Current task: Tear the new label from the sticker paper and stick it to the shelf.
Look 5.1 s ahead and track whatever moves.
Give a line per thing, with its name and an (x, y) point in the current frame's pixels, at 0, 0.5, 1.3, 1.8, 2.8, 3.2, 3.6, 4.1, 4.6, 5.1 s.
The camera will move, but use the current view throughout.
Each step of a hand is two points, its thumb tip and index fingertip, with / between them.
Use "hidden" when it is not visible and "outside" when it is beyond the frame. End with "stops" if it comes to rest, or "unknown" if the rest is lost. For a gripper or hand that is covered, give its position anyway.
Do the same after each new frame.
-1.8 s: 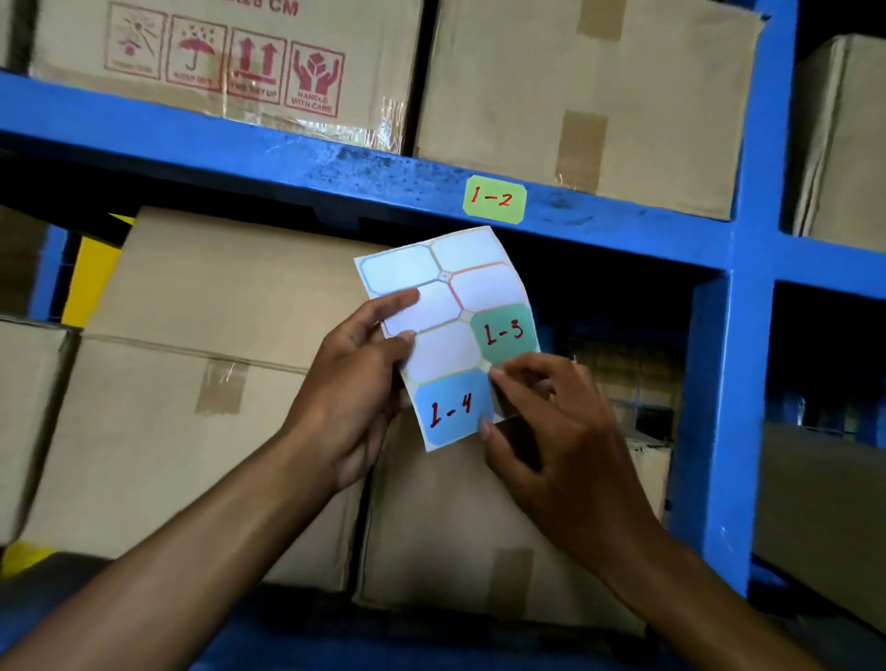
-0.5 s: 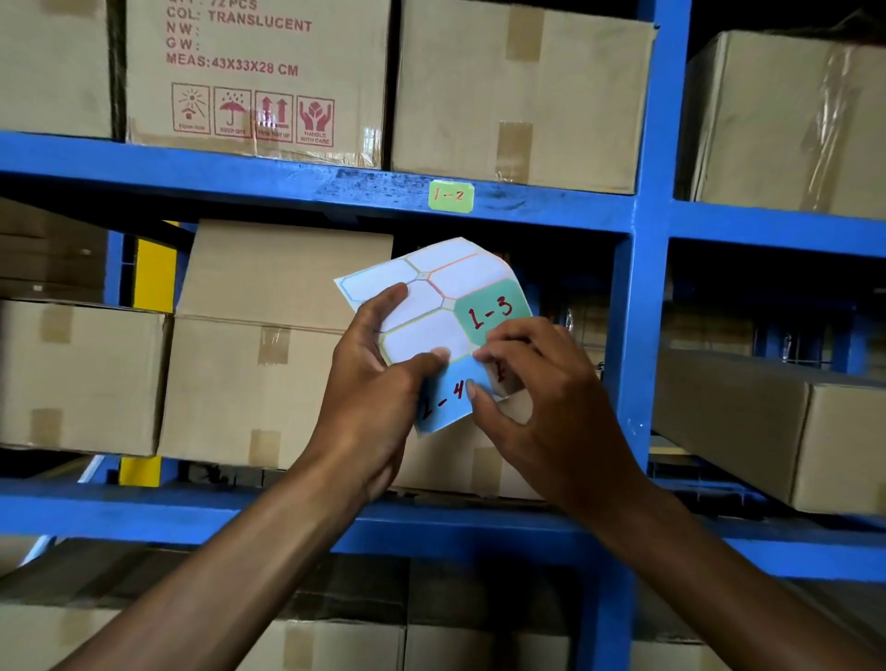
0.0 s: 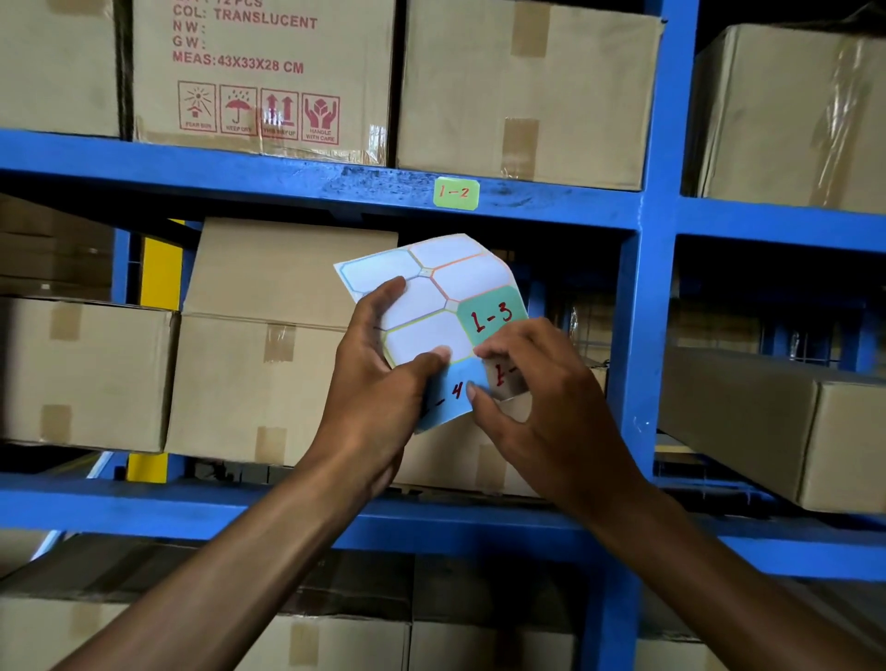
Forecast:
white sticker sheet: (443, 324) (443, 329) (483, 322) (541, 299) (526, 283) (540, 295) (544, 287) (542, 300) (513, 340) (450, 321)
teal label marked 1-3: (491, 314) (491, 324) (522, 323) (521, 345) (512, 349) (525, 348) (528, 352) (533, 353) (550, 355) (499, 332)
left hand: (442, 355)/(418, 283) (447, 363)/(419, 288) (442, 343)/(411, 301) (457, 350)/(481, 346) (457, 359)/(469, 348) (458, 360)/(464, 366) (467, 357)/(474, 354) (465, 362)/(464, 371) (452, 309)/(454, 320) (426, 328)/(435, 324)
right hand: (466, 385)/(479, 355) (470, 393)/(480, 369) (498, 351)/(523, 294) (483, 363)/(504, 311) (474, 359)/(508, 323) (488, 358)/(517, 316) (489, 360)/(520, 317) (494, 365)/(516, 327) (520, 379)/(510, 329) (489, 372)/(483, 340)

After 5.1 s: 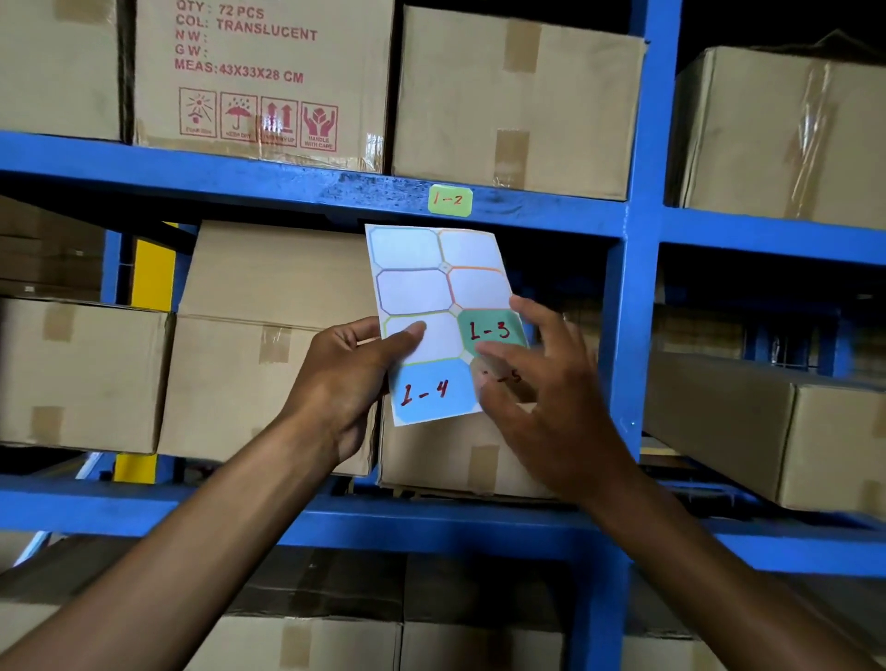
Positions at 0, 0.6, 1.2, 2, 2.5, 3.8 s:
white sticker sheet: (446, 321) (428, 360) (397, 418) (365, 645) (352, 641) (351, 628)
blue label marked 1-4: (431, 390) (400, 425) (412, 447) (417, 513) (394, 538) (398, 535)
teal label marked 1-3: (493, 332) (462, 374) (436, 420) (327, 668) (309, 661) (306, 654)
left hand: (423, 327)/(431, 324) (400, 363)/(403, 372) (377, 422)/(383, 423) (368, 576)/(381, 505) (357, 583)/(374, 517) (357, 582)/(376, 521)
right hand: (483, 369)/(477, 340) (430, 425)/(438, 423) (446, 454)/(444, 446) (442, 515)/(435, 511) (416, 538)/(411, 531) (417, 531)/(420, 526)

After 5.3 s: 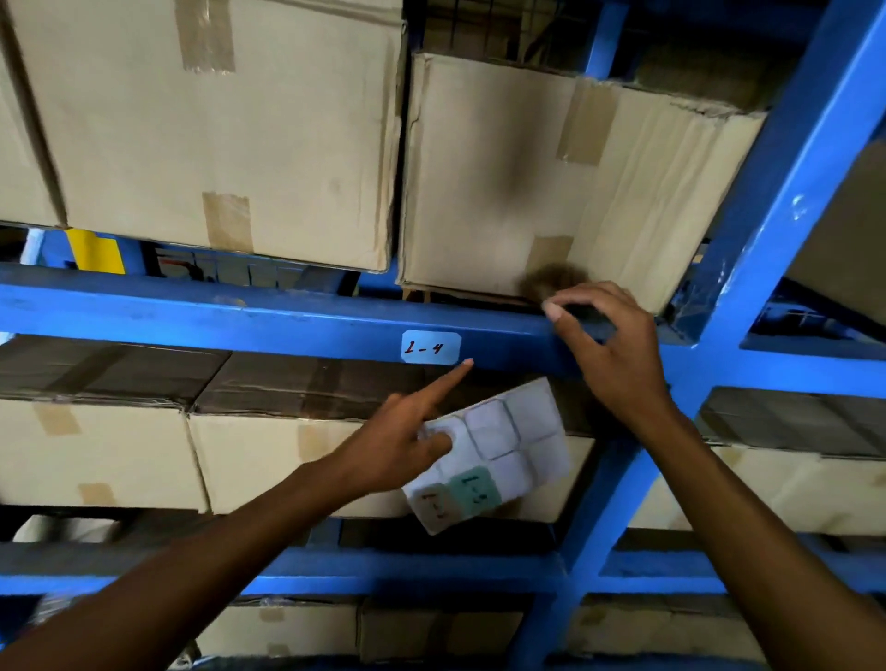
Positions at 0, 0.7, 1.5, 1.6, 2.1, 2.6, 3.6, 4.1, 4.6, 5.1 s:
white sticker sheet: (485, 454) outside outside outside outside outside outside outside outside outside
teal label marked 1-3: (475, 491) outside outside outside outside outside outside outside outside outside
left hand: (449, 430)/(471, 350) (867, 399)/(863, 350) outside outside outside outside outside outside outside outside
right hand: (549, 307)/(548, 303) outside outside outside outside outside outside outside outside outside

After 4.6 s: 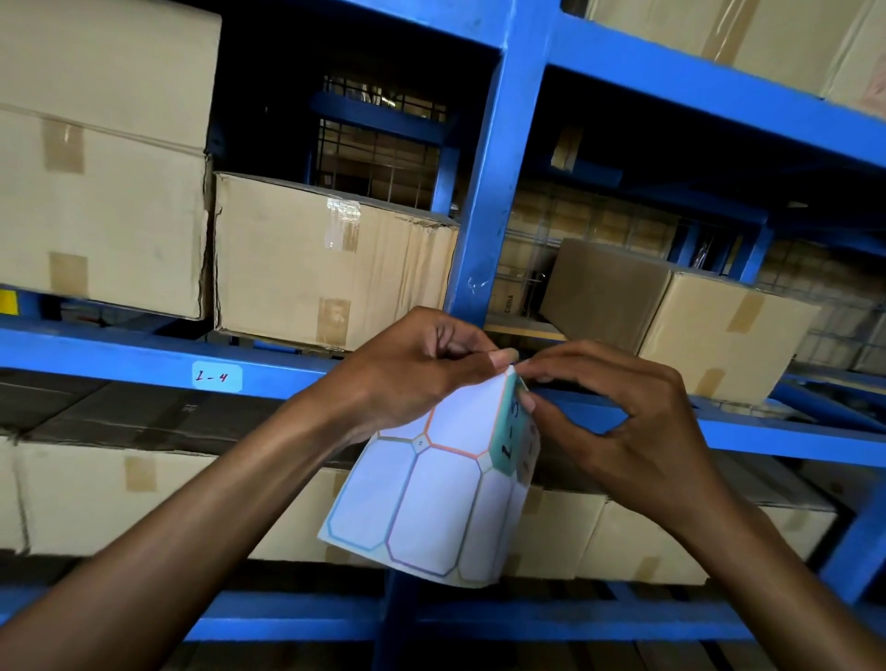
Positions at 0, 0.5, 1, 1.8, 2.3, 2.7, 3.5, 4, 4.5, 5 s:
white sticker sheet: (440, 477) (446, 473) (485, 414) (468, 397) (508, 364) (523, 351) (516, 372) (540, 353) (510, 371) (473, 414)
teal label marked 1-3: (509, 422) (505, 415) (502, 380) (499, 419) (508, 367) (497, 364) (494, 379) (500, 379) (490, 393) (487, 399)
left hand: (511, 354)/(515, 382) (499, 351)/(500, 375) (475, 303)/(392, 246) (506, 343)/(498, 320) (508, 364)/(514, 363) (514, 377)/(524, 376) (505, 390)/(508, 388) (504, 394)/(519, 402) (489, 397)/(493, 400) (460, 389)/(470, 408)
right hand: (524, 395)/(513, 369) (518, 392)/(505, 364) (541, 364)/(535, 352) (556, 396)/(534, 405) (533, 366)/(518, 351) (515, 388)/(498, 388) (512, 397)/(496, 403) (514, 404)/(502, 407) (503, 406)/(488, 393) (531, 394)/(522, 396)

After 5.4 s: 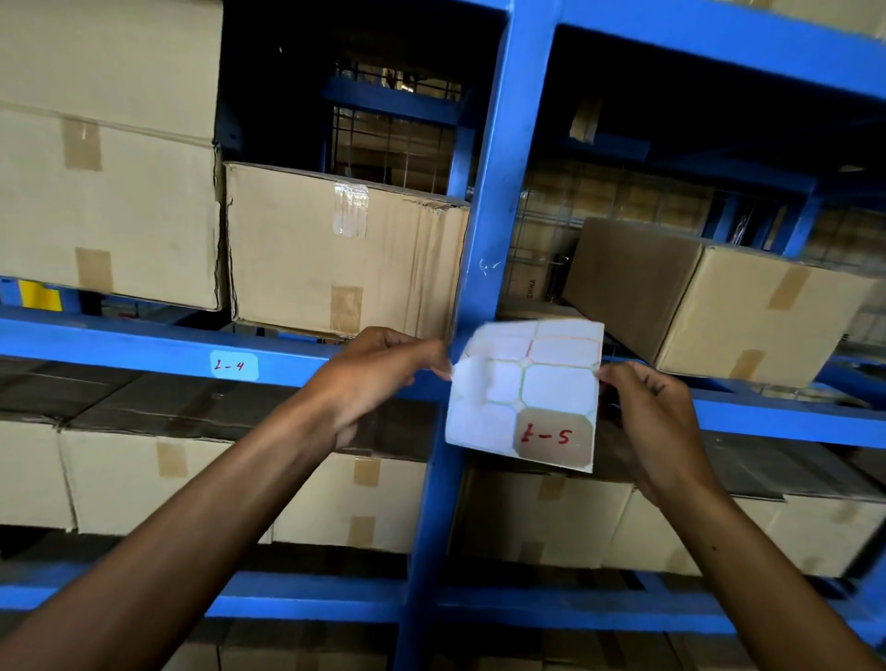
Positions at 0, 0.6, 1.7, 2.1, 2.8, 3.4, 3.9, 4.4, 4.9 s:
white sticker sheet: (525, 393) (496, 427) (492, 407) (544, 348) (711, 206) (693, 195) (685, 195) (680, 198) (677, 197)
teal label marked 1-3: (471, 376) (480, 379) (501, 338) (614, 247) (839, 37) (819, 55) (817, 51) (812, 52) (808, 53)
left hand: (453, 365)/(458, 379) (452, 397)/(464, 402) (493, 354)/(498, 355) (517, 301)/(529, 286) (747, 89)/(761, 51) (732, 97)/(808, 12) (717, 106)/(797, 22) (711, 107)/(791, 25) (707, 109)/(790, 25)
right hand: (597, 366)/(582, 388) (571, 382)/(558, 390) (536, 363)/(529, 363) (626, 272)/(623, 255) (859, 32)/(850, 32) (827, 43)/(818, 46) (829, 39)/(821, 42) (820, 47)/(818, 43) (810, 49)/(816, 43)

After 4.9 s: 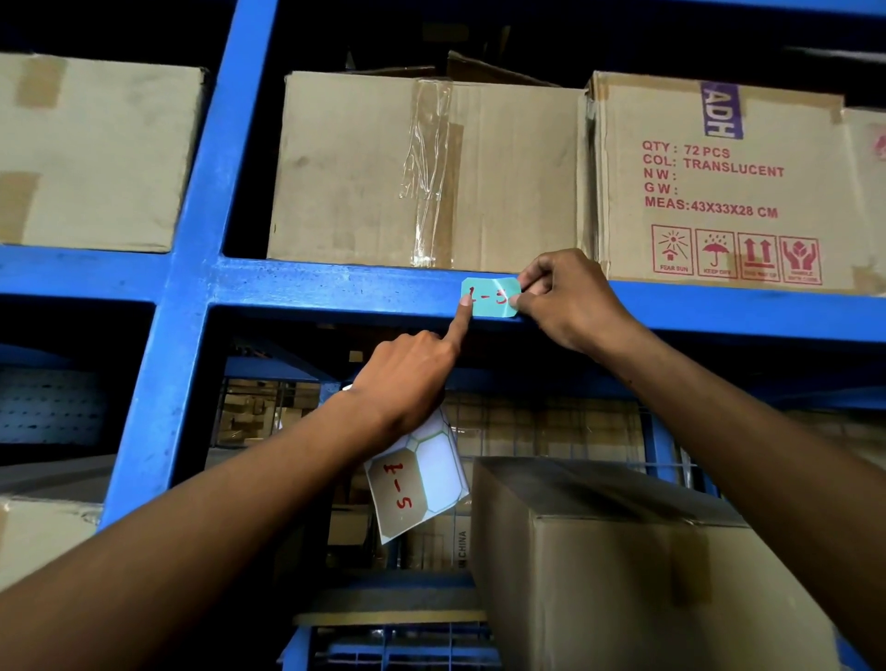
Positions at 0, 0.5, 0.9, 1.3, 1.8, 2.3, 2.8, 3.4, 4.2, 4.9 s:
white sticker sheet: (415, 468) (412, 468) (416, 440) (409, 485) (464, 551) (381, 646) outside outside outside outside
left hand: (427, 359)/(463, 275) (428, 361)/(464, 278) (448, 344)/(470, 259) (437, 383)/(467, 286) (442, 414)/(430, 348) (324, 474)/(298, 437) outside outside outside (239, 632)/outside
right hand: (508, 292)/(515, 286) (516, 294)/(545, 263) (531, 315)/(506, 271) (548, 341)/(528, 293) (559, 431)/(544, 428) (471, 652)/(457, 647) outside outside/(419, 638) outside outside

